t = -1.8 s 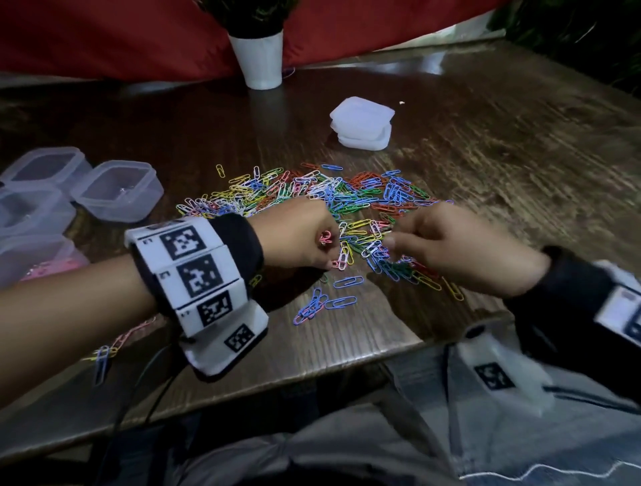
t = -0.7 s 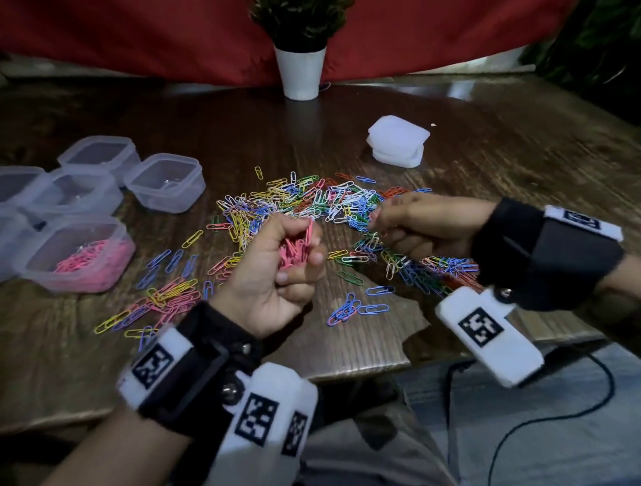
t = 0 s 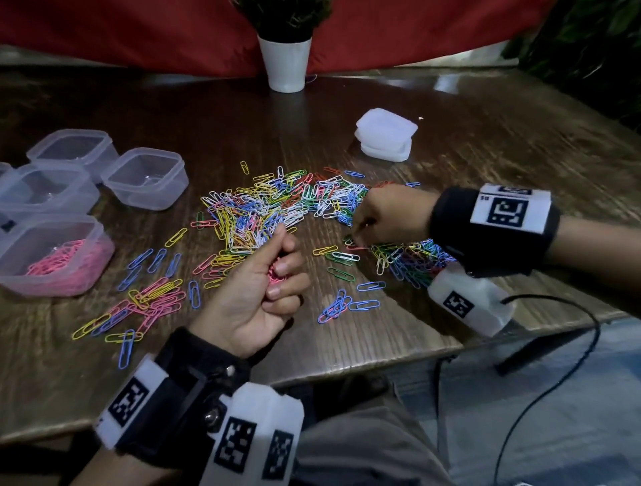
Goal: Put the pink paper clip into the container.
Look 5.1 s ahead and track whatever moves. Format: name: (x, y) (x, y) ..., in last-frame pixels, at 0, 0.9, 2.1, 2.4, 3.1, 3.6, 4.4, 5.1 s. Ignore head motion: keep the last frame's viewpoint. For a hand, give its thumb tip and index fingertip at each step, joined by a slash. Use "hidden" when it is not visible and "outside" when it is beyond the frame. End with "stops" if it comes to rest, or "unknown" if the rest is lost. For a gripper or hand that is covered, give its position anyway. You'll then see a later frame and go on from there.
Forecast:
bunch of pink paper clips: (274, 275) (296, 269) (317, 267) (303, 269) (317, 274) (316, 278) (315, 280) (326, 276)
left hand: (281, 225)/(286, 247) (297, 226)/(311, 241) (324, 230)/(334, 246) (310, 230)/(321, 247) (324, 234)/(335, 251) (324, 238)/(332, 257) (324, 242)/(331, 258) (352, 236)/(339, 251)
right hand: (354, 236)/(349, 243) (327, 226)/(328, 229) (432, 199)/(454, 221) (412, 233)/(411, 222) (404, 214)/(405, 209) (445, 177)/(452, 177) (420, 197)/(420, 203) (466, 161)/(481, 159)

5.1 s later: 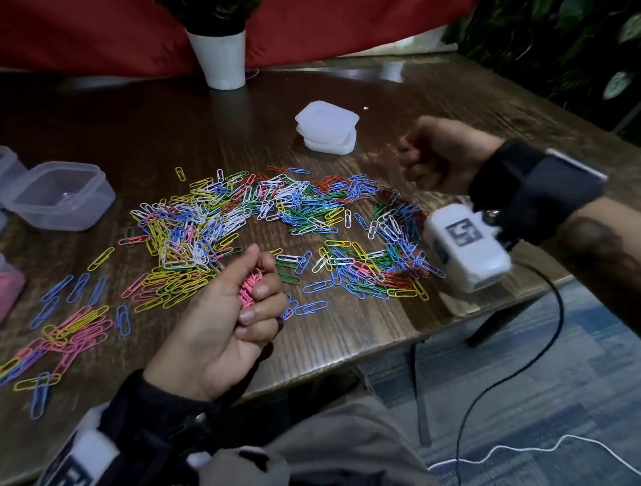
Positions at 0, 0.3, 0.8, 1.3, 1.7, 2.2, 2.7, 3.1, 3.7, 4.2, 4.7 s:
bunch of pink paper clips: (249, 288) (271, 291) (252, 307) (260, 307) (267, 305) (259, 304) (258, 306) (249, 310) (261, 291) outside outside
small bunch of pink paper clips: hidden hidden hidden hidden hidden (378, 229) (373, 231) (368, 232) (362, 234) (124, 204) hidden
left hand: (266, 243)/(268, 258) (279, 245)/(286, 267) (267, 260)/(272, 274) (267, 260)/(276, 282) (275, 256)/(285, 277) (264, 255)/(273, 276) (264, 258)/(273, 279) (256, 259)/(265, 283) (269, 244)/(277, 264) outside outside
right hand: (401, 150)/(412, 147) (413, 196)/(416, 187) (363, 256)/(361, 265) (363, 244)/(380, 248) (361, 237)/(370, 236) (371, 215)/(385, 216) (365, 224)/(374, 241) (344, 261)/(373, 262) (344, 222)/(366, 232) (86, 192)/(94, 206) outside

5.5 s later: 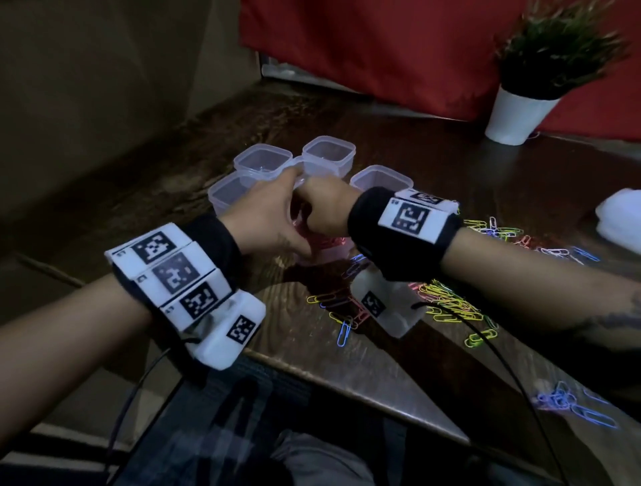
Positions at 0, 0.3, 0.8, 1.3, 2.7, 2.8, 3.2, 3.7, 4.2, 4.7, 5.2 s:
bunch of pink paper clips: hidden hidden hidden hidden (439, 298) (433, 307) (458, 319) (490, 330) (493, 329) (475, 313) hidden
clear plastic container of pink clips: (325, 245) (317, 232) (314, 238) (308, 221) stops
left hand: (312, 255)/(305, 167) (316, 255)/(308, 183) (335, 259)/(308, 238) (363, 303)/(359, 289) (385, 280)/(385, 275) (402, 276)/(397, 268) (433, 260)/(421, 250) (365, 318)/(366, 312) (383, 306)/(384, 299) (469, 323)/(460, 317) (420, 289)/(416, 281)
right hand: (300, 213)/(291, 203) (371, 175)/(360, 171) (462, 296)/(440, 280) (401, 297)/(385, 292) (433, 298)/(419, 283) (431, 278)/(423, 289) (457, 278)/(465, 288) (488, 291)/(493, 302) (490, 292)/(491, 305) (473, 273)/(449, 277) (545, 304)/(557, 312)

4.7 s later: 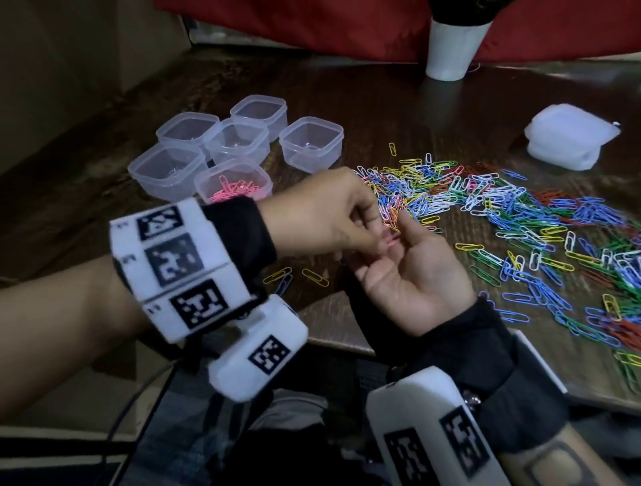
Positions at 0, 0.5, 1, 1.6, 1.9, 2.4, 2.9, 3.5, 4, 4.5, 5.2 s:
bunch of pink paper clips: (392, 240) hidden hidden hidden (457, 259) (454, 261) (439, 258) (446, 259) (440, 244) (465, 247) (485, 251)
left hand: (387, 250)/(379, 246) (356, 232)/(351, 224) (380, 231)/(378, 221) (358, 231)/(363, 214) (367, 238)/(376, 212) (366, 230)/(362, 228) (364, 221)/(353, 225) (367, 238)/(357, 241) (444, 227)/(431, 220) (390, 225)/(378, 228) (376, 192)/(379, 188)
right hand: (393, 204)/(356, 207) (451, 219)/(461, 224) (462, 226)/(456, 227) (439, 228)/(442, 227) (449, 227)/(451, 224) (451, 225)/(450, 224) (454, 226)/(435, 219) (465, 225)/(441, 217) (452, 207)/(426, 197) (485, 215)/(454, 203) (509, 219)/(477, 207)

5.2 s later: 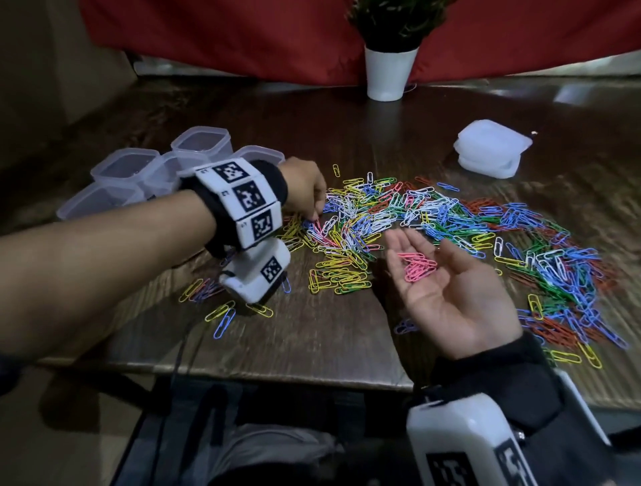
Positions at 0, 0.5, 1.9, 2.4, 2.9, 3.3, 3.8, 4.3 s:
left hand: (320, 215)/(323, 210) (338, 201)/(339, 195) (261, 185)/(258, 189) (287, 216)/(280, 211) (284, 221)/(263, 232) (272, 171)/(261, 179) (302, 175)/(296, 206) (312, 201)/(295, 205)
right hand: (436, 233)/(404, 225) (436, 183)/(434, 189) (316, 239)/(334, 231) (336, 180)/(324, 185) (325, 213)/(333, 201) (307, 203)/(302, 195) (361, 157)/(372, 156) (415, 127)/(420, 138)

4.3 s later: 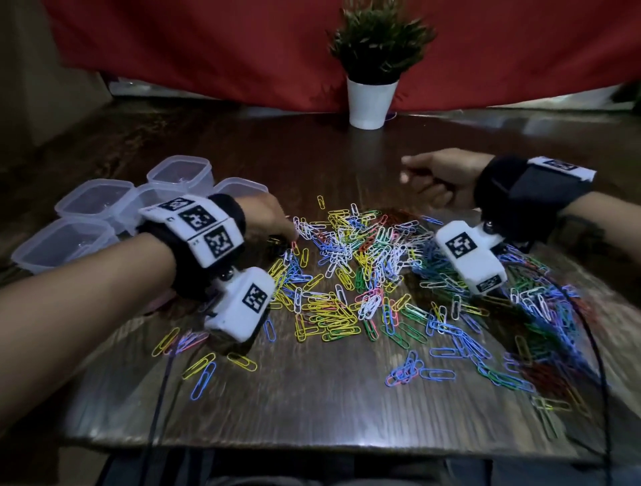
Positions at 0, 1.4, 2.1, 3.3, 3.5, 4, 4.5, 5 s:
few pink paper clips: hidden hidden (354, 184) hidden hidden hidden hidden (387, 211)
left hand: (297, 236)/(279, 241) (381, 235)/(368, 228) (359, 183)/(356, 187) (384, 241)/(373, 228) (389, 244)/(386, 231) (382, 233)/(373, 228) (393, 229)/(385, 229) (417, 195)/(408, 207)
right hand: (399, 164)/(405, 176) (398, 203)/(408, 218) (398, 208)/(413, 223) (431, 250)/(434, 237) (451, 223)/(455, 216) (475, 227)/(483, 225) (487, 234)/(504, 235) (516, 259)/(513, 273)

